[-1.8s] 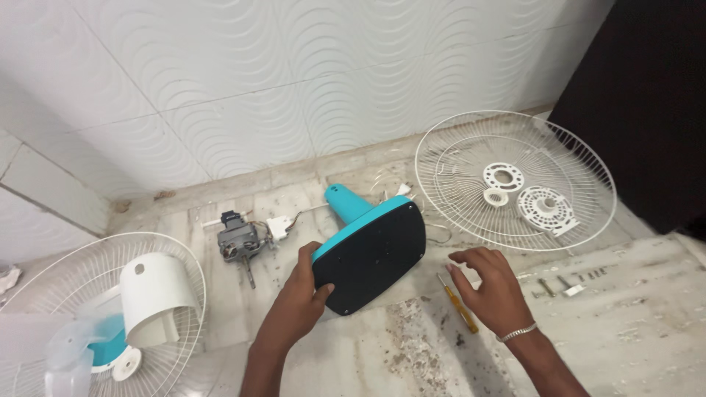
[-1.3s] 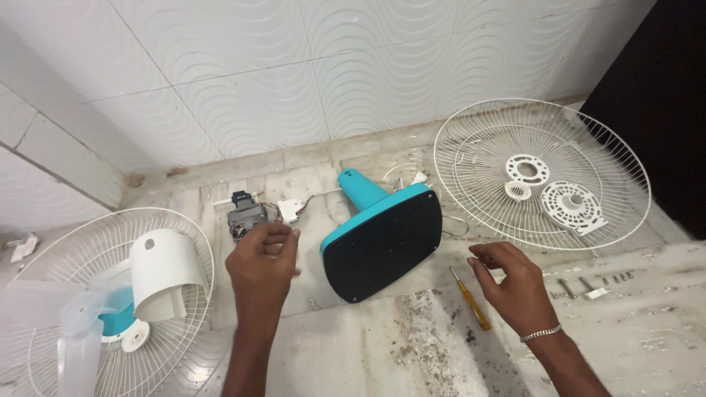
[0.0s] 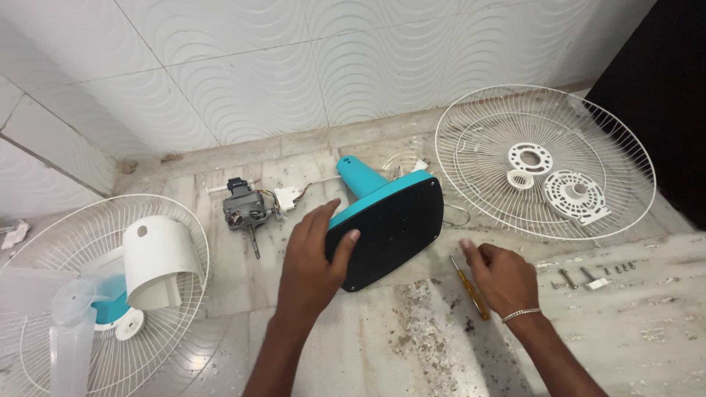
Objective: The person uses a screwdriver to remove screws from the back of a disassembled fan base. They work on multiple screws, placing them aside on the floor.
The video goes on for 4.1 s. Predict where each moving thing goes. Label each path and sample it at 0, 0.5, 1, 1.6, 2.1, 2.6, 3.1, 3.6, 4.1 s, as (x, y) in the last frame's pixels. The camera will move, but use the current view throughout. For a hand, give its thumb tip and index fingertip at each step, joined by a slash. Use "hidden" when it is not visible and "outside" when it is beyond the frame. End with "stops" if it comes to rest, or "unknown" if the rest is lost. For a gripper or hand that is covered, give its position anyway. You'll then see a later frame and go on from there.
teal fan base with black bottom plate: (383, 227) (376, 231) (379, 251) (389, 233) stops
yellow-handled screwdriver: (471, 290) (459, 276) (459, 255) (400, 258) (392, 275) (398, 266) (403, 258) (389, 229) (390, 229)
left hand: (353, 231)/(337, 203) (322, 253)/(324, 207) (331, 306)/(330, 253) (368, 320)/(360, 270) (375, 280)/(329, 219) (355, 242)/(339, 199) (354, 245)/(337, 207) (354, 250)/(334, 213) (357, 251)/(336, 211)
right hand: (466, 244)/(472, 268) (452, 279)/(459, 277) (468, 228)/(452, 233) (398, 267)/(399, 250) (391, 281)/(393, 270) (397, 273)/(392, 258) (406, 264)/(402, 247) (397, 242)/(399, 213) (385, 237)/(387, 217)

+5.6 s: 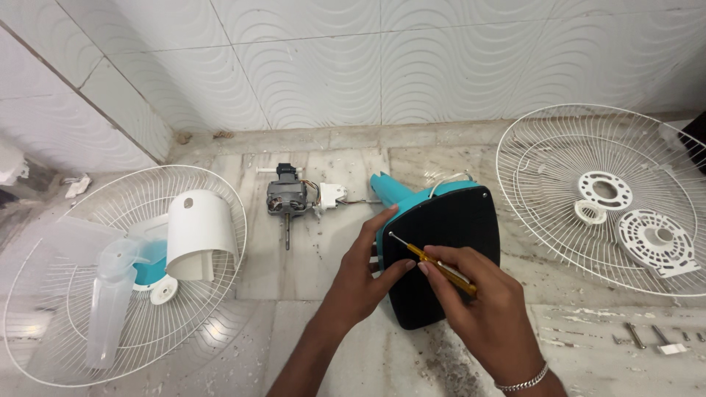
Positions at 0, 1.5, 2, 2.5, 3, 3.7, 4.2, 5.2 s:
yellow-handled screwdriver: (436, 266) (460, 259) (445, 265) (446, 265) (432, 266) (425, 261) (452, 264) (470, 258)
right hand: (425, 271)/(427, 249) (451, 258)/(448, 242) (436, 266)/(433, 252) (437, 266)/(435, 250) (426, 274)/(427, 246) (445, 278)/(418, 253) (443, 281)/(439, 245) (462, 266)/(461, 243)

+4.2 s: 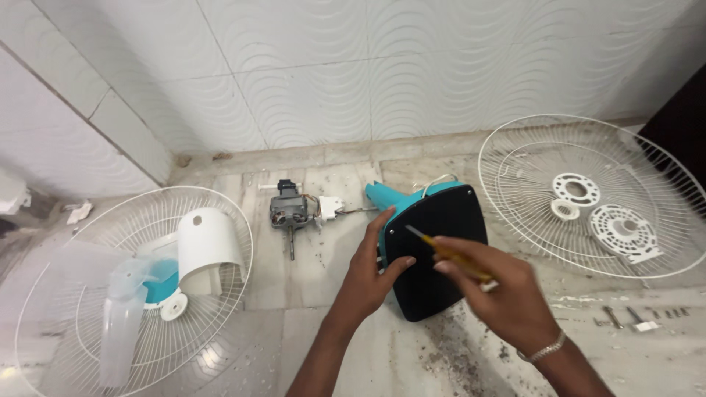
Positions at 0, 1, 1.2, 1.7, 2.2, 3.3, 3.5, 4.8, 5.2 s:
teal fan base with black bottom plate: (431, 246) (432, 243) (432, 242) (428, 244) (412, 259) (436, 252) stops
yellow-handled screwdriver: (450, 255) (465, 250) (467, 248) (472, 239) (460, 249) (435, 261) (431, 259) (442, 262) (440, 263)
left hand: (413, 260)/(393, 208) (409, 258)/(387, 206) (409, 259)/(387, 206) (407, 258)/(386, 207) (387, 266)/(372, 213) (416, 267)/(399, 210) stops
right hand: (443, 270)/(438, 239) (459, 257)/(457, 237) (460, 255)/(459, 236) (467, 251)/(466, 225) (455, 257)/(455, 233) (434, 270)/(435, 246) (435, 274)/(431, 243) (434, 266)/(436, 249) (433, 267)/(435, 250)

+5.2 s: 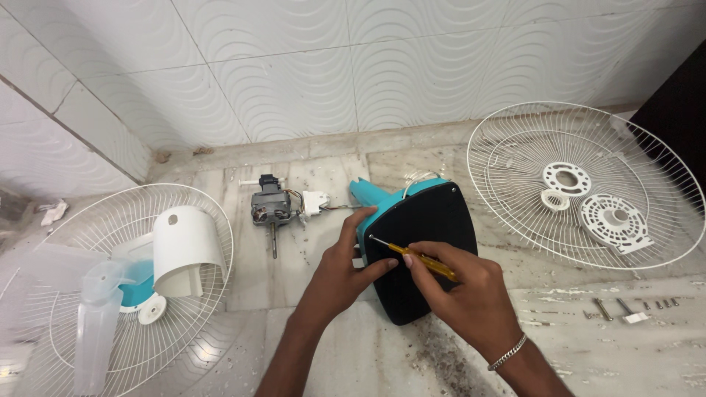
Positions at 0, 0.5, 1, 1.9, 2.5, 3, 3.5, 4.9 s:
right hand: (409, 264)/(411, 246) (402, 268)/(406, 246) (423, 269)/(397, 247) (409, 262)/(410, 241) (409, 262)/(409, 242) (407, 258)/(411, 246) (413, 269)/(399, 239) (407, 253)/(407, 250)

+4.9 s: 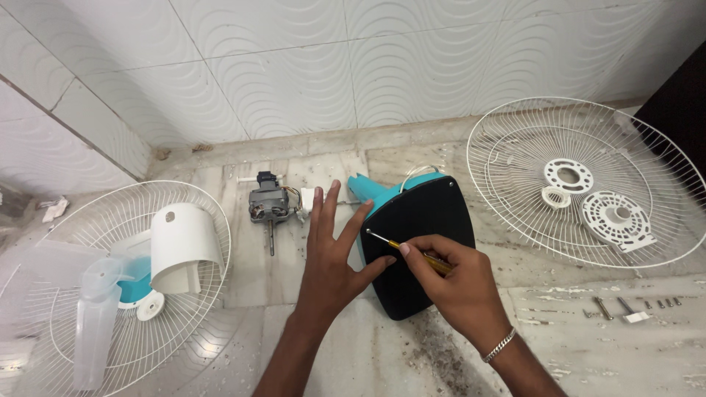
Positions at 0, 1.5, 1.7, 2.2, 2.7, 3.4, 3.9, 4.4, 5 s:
right hand: (405, 252)/(405, 248) (400, 254)/(405, 242) (399, 254)/(403, 240) (402, 254)/(403, 242) (402, 255)/(399, 244) (411, 253)/(409, 234) (404, 256)/(403, 243) (406, 268)/(395, 238) (413, 250)/(406, 235)

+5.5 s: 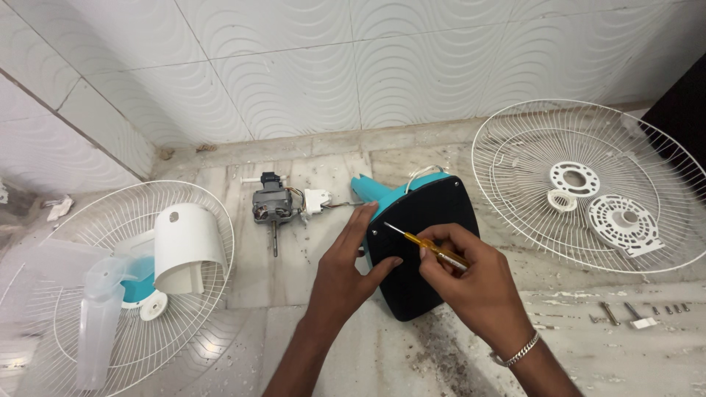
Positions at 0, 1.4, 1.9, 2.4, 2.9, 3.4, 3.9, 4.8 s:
yellow-handled screwdriver: (428, 247) (407, 255) (428, 246) (417, 256) (412, 258) (404, 257) (425, 252) (415, 256)
right hand: (422, 258)/(422, 244) (409, 271)/(404, 247) (420, 251)/(423, 241) (411, 258)/(412, 253) (406, 264)/(411, 248) (412, 274)/(398, 247) (419, 256)/(421, 245) (408, 260)/(410, 246)

